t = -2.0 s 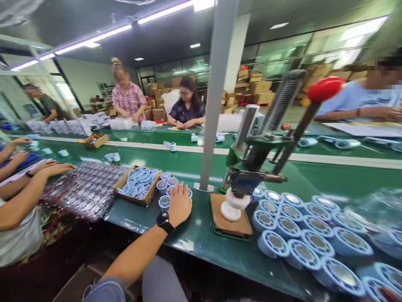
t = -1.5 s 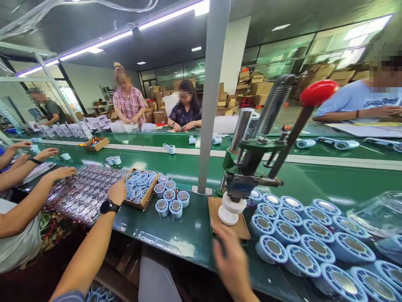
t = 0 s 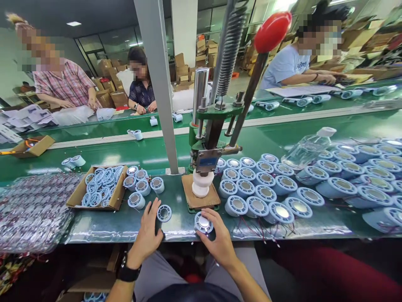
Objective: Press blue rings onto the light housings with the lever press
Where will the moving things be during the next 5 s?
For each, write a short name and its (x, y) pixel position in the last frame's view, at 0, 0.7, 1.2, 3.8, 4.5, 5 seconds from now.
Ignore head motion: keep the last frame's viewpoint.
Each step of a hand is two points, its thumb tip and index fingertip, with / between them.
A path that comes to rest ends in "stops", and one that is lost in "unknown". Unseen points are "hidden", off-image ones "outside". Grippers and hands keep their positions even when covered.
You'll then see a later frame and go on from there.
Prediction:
blue light housing: (203, 223) (179, 222) (179, 222) (201, 191) (327, 221) (320, 215)
blue plastic ring: (164, 213) (178, 218) (179, 220) (201, 188) (329, 218) (320, 213)
blue plastic ring: hidden hidden hidden hidden (85, 188) (161, 218)
left hand: (159, 225)/(161, 201) (177, 223)/(172, 202) (176, 228)/(175, 206) (82, 197)/(82, 194) (80, 188)/(80, 187) (153, 218)/(160, 209)
right hand: (201, 227)/(201, 214) (183, 226)/(181, 210) (180, 225)/(186, 205) (193, 188)/(211, 171) (318, 211)/(333, 207) (175, 202)/(172, 188)

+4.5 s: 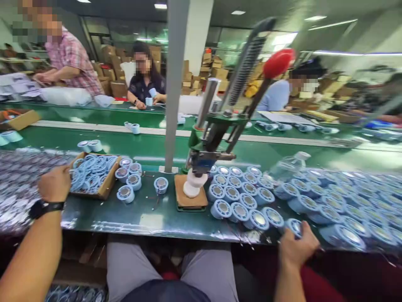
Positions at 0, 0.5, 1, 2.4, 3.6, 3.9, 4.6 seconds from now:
press lever with red knob: (258, 101) (258, 101) (258, 101) (258, 101) (236, 206) (278, 132) (253, 107)
blue light housing: (161, 185) (161, 185) (162, 220) (164, 217) (192, 189) stops
blue light housing: (126, 194) (126, 194) (126, 194) (126, 194) (125, 196) (154, 197) (169, 191)
blue plastic ring: (71, 172) (147, 213) (148, 214) (164, 216) (193, 185) stops
left hand: (67, 171)/(66, 170) (141, 211)/(148, 204) (149, 221)/(148, 205) (164, 225)/(164, 205) (127, 200)/(127, 187) (148, 204)/(149, 192) (73, 175)/(74, 171)
right hand: (287, 220)/(298, 218) (165, 198)/(165, 185) (164, 226)/(167, 208) (168, 227)/(166, 205) (252, 259)/(241, 256) (348, 76)/(317, 57) (188, 184)/(205, 173)

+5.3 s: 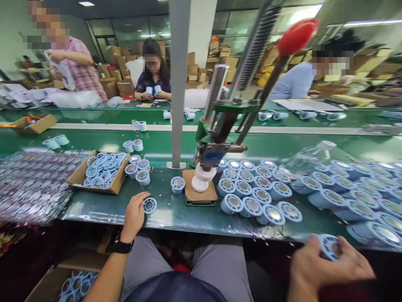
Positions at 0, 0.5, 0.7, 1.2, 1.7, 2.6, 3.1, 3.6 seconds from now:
press lever with red knob: (270, 84) (270, 84) (270, 84) (270, 84) (270, 84) (265, 93) (246, 189) (277, 110)
blue light housing: (329, 247) (305, 213) (305, 213) (305, 213) (305, 213) (305, 213) (305, 213) hidden
blue light housing: (178, 185) (178, 185) (175, 183) (178, 209) (176, 208) (203, 178) stops
blue light housing: (138, 145) (138, 145) (138, 145) (138, 145) (138, 145) (138, 145) (138, 145) (162, 144)
blue light housing: (129, 146) (129, 146) (129, 146) (129, 146) (129, 146) (129, 146) (129, 146) (152, 143)
blue plastic ring: (330, 246) (306, 212) (306, 212) (306, 212) (306, 212) (306, 212) (306, 212) hidden
blue plastic ring: (150, 206) (151, 207) (151, 207) (152, 204) (176, 204) (204, 175) stops
left hand: (141, 200)/(150, 195) (155, 211)/(148, 190) (150, 214)/(154, 196) (157, 210)/(152, 192) (174, 213)/(177, 192) (206, 184)/(203, 170) (162, 159)/(161, 150) (167, 146)/(163, 143)
right hand: (310, 231)/(341, 231) (218, 207)/(224, 190) (170, 189)/(170, 177) (177, 215)/(178, 198) (179, 218)/(183, 193) (313, 4)/(260, 33) (272, 111)/(269, 100) (391, 4)/(313, 59)

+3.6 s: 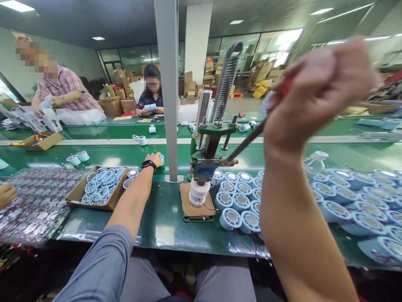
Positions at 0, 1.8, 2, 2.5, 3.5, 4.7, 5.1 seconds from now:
press lever with red knob: (258, 130) (247, 110) (247, 110) (247, 110) (247, 110) (247, 110) (237, 121)
blue light housing: (198, 195) (308, 252) (333, 253) (300, 247) (327, 243) stops
blue light housing: (160, 159) (156, 195) (156, 195) (156, 195) (172, 227) (175, 211) (198, 197)
blue light housing: (150, 158) (152, 185) stops
blue plastic ring: (199, 191) (315, 255) (335, 250) (302, 240) (331, 242) stops
blue plastic ring: hidden hidden hidden (152, 218) (172, 224) (175, 208) (199, 193)
right hand: (322, 56)/(275, 91) (292, 247)/(318, 245) (315, 245)/(346, 246) (287, 244)/(314, 230) (175, 232)/(176, 215) (270, 63)/(258, 58) (248, 56)/(231, 64)

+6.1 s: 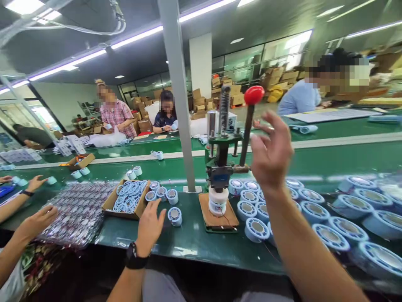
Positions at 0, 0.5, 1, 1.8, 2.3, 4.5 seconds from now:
press lever with red knob: (248, 128) (248, 128) (248, 128) (248, 128) (248, 128) (262, 131)
blue light housing: (217, 206) (221, 205) (189, 202) stops
blue light housing: (175, 216) (175, 216) (175, 216) (190, 235) (192, 236) (217, 203)
blue plastic ring: (218, 201) (222, 202) (189, 200) stops
blue plastic ring: hidden (124, 202) (128, 202) (186, 233) (191, 235) (217, 199)
left hand: (161, 206)/(160, 197) (126, 207)/(127, 204) (128, 199)/(128, 198) (185, 237)/(184, 217) (190, 241)/(192, 220) (175, 206)/(178, 204)
right hand: (251, 139)/(261, 116) (213, 202)/(232, 192) (184, 210)/(178, 200) (192, 243)/(191, 222) (192, 242)/(197, 216) (273, 104)/(265, 91)

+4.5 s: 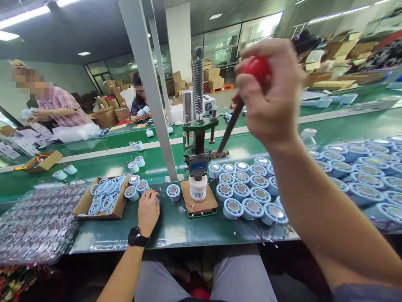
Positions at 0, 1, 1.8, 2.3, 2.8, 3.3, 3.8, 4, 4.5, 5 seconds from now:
press lever with red knob: (235, 113) (224, 108) stops
blue light housing: (198, 190) (172, 219) (168, 203) stops
blue light housing: (153, 196) (127, 220) stops
blue light housing: (140, 161) (140, 161) (140, 162) (142, 168) (125, 211) (127, 214) (178, 241) (182, 238) (160, 230) (159, 228)
blue light housing: (133, 166) (133, 166) (133, 166) (141, 170) (129, 196) (139, 203) stops
blue plastic ring: (198, 186) (171, 217) (167, 200) stops
blue plastic ring: hidden (105, 199) (145, 228) (148, 228) (142, 230) (115, 248) (159, 234) (159, 231) (165, 232) (165, 231)
left hand: (156, 200)/(160, 197) (106, 196)/(105, 197) (135, 226)/(142, 217) (136, 229)/(144, 218) (143, 236)/(143, 222) (119, 247)/(107, 236) (160, 244)/(162, 217) (159, 235)/(153, 214) (163, 238)/(159, 211) (164, 241)/(160, 213)
right hand: (245, 79)/(237, 62) (171, 221)/(165, 210) (143, 165)/(148, 159) (142, 160)/(147, 158) (142, 199)/(130, 192) (147, 232)/(134, 221) (187, 247)/(182, 235) (190, 247)/(184, 235) (170, 241)/(165, 222) (169, 237)/(170, 212)

